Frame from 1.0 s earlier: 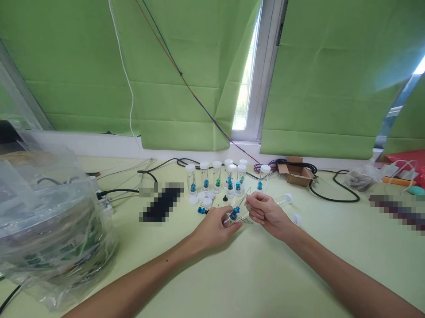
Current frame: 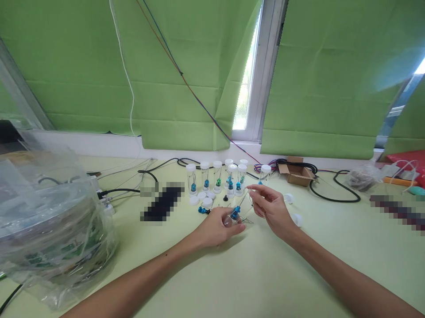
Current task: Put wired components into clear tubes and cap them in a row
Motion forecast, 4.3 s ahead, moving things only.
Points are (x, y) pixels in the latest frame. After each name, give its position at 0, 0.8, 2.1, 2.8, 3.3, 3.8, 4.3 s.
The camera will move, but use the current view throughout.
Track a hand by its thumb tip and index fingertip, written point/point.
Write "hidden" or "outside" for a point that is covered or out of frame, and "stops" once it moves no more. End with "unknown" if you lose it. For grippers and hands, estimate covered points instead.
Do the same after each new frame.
clear plastic tube: (230, 218) (230, 218) (231, 214) (231, 212) (228, 206) (218, 197) (220, 205)
blue wired component: (236, 213) (233, 215) (227, 219) (226, 218) (224, 212) (216, 203) (220, 208)
left hand: (246, 225)/(240, 228) (247, 226)/(240, 228) (246, 225)/(239, 229) (245, 223)/(238, 228) (243, 214)/(237, 220) (232, 199)/(228, 208) (235, 204)/(232, 209)
right hand: (251, 192)/(248, 189) (248, 194)/(248, 194) (248, 198)/(258, 219) (246, 200)/(253, 217) (246, 202)/(241, 188) (235, 221)/(231, 216) (233, 226)/(227, 218)

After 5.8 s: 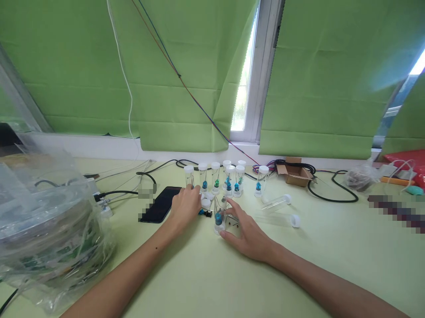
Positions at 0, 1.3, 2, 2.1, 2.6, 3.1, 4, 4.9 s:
clear plastic tube: (218, 213) (225, 213) (227, 217) stops
blue wired component: (218, 217) (227, 218) (231, 221) (231, 221) (231, 222) (230, 222) (231, 223) (232, 226)
left hand: (199, 195)/(199, 197) (211, 182)/(215, 198) (224, 195)/(218, 201) (225, 196)/(219, 201) (223, 196)/(219, 203) (222, 195)/(218, 205) (221, 196)/(217, 206) (222, 198)/(217, 210)
right hand: (225, 234)/(227, 199) (226, 224)/(224, 207) (227, 227)/(224, 210) (228, 228)/(224, 210) (228, 228)/(224, 212) stops

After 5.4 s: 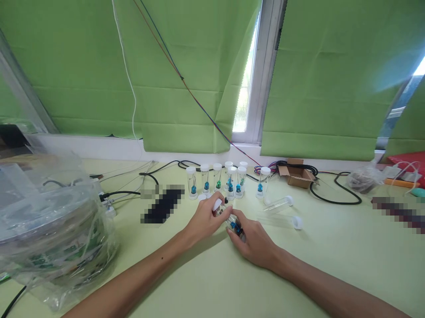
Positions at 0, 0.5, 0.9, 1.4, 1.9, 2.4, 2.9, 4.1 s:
clear plastic tube: (230, 220) (230, 221) (228, 220) (229, 221) (230, 224) (230, 225) (256, 198) (254, 190)
blue wired component: (235, 226) (235, 227) (233, 227) (234, 227) (235, 230) (234, 232) (254, 200) (251, 194)
white tube cap: (216, 204) (217, 205) (215, 205) (217, 206) (220, 210) (220, 211) (259, 188) (256, 178)
left hand: (231, 207)/(223, 208) (231, 206)/(225, 210) (230, 206)/(223, 211) (231, 208)/(227, 211) (231, 206)/(230, 216) (229, 208)/(228, 218) (223, 201)/(231, 198) (241, 232)/(230, 242)
right hand: (231, 231)/(227, 213) (231, 232)/(226, 214) (230, 233)/(225, 215) (230, 231)/(227, 216) (229, 230)/(229, 222) (228, 231)/(227, 222) (250, 200)/(256, 192) (249, 191)/(253, 188)

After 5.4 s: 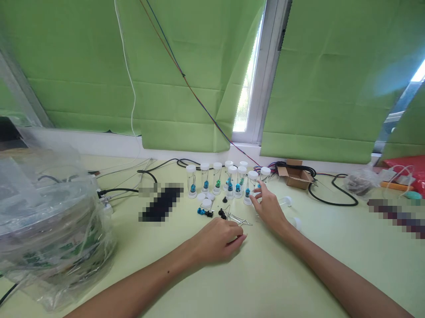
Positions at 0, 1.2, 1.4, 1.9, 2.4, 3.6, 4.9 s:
left hand: (241, 237)/(231, 247) (211, 200)/(212, 205) (219, 204)/(219, 210) (225, 212)/(226, 219) (225, 213)/(224, 219) (226, 213)/(227, 216) (204, 196)/(210, 197)
right hand: (251, 194)/(254, 181) (239, 215)/(234, 217) (236, 220)/(233, 218) (239, 218)/(234, 219) (237, 217)/(235, 221) (238, 212)/(236, 217) (241, 207)/(234, 203)

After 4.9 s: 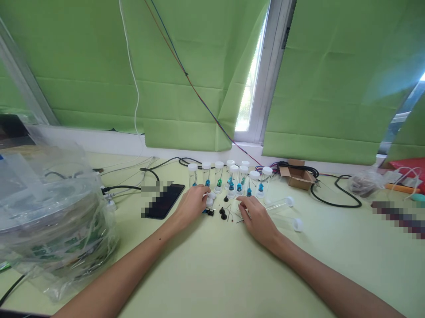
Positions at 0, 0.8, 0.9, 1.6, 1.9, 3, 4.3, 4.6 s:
black component: (222, 211) (222, 211) (222, 211) (222, 211) (222, 212) (229, 207) (239, 206) (239, 205)
left hand: (205, 195)/(212, 196) (211, 201)/(214, 199) (212, 201)/(214, 200) (220, 208)/(224, 212) (220, 208)/(222, 214) (229, 203)/(228, 208) (220, 205)/(215, 210) (212, 214)/(215, 212)
right hand: (242, 206)/(235, 202) (243, 207)/(240, 211) (244, 208)/(240, 211) (244, 209)/(240, 211) (244, 211)/(239, 212) (236, 210)/(234, 208) (239, 208)/(235, 203) (240, 208)/(236, 202)

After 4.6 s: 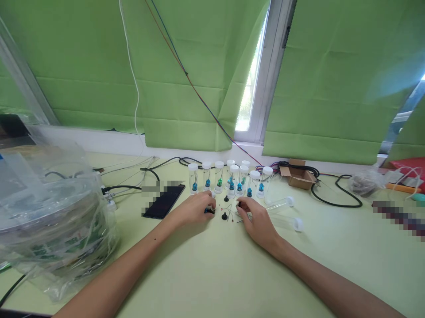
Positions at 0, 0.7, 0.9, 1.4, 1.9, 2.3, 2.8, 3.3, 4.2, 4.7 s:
black component: (239, 205) (239, 205) (239, 205) (239, 204) (239, 204) (238, 204) (238, 208) (238, 213) stops
black component: (211, 211) (215, 211) (217, 207) (218, 202) (220, 198) (218, 197) hidden hidden (216, 196) (214, 195)
left hand: (212, 214)/(215, 212) (215, 213)/(219, 215) (217, 209)/(221, 212) (228, 197)/(226, 200) (224, 191)/(223, 196) (222, 192)/(219, 193) (227, 197)/(224, 197) (228, 197)/(222, 198) (219, 190)/(213, 194) (214, 189)/(219, 195)
right hand: (241, 208)/(236, 202) (240, 209)/(236, 200) (241, 209)/(236, 203) (241, 209)/(236, 204) (240, 209)/(234, 204) (241, 208)/(235, 204) (239, 213)/(233, 209) (239, 217)/(234, 211) (240, 216)/(236, 210) (241, 211)/(236, 209)

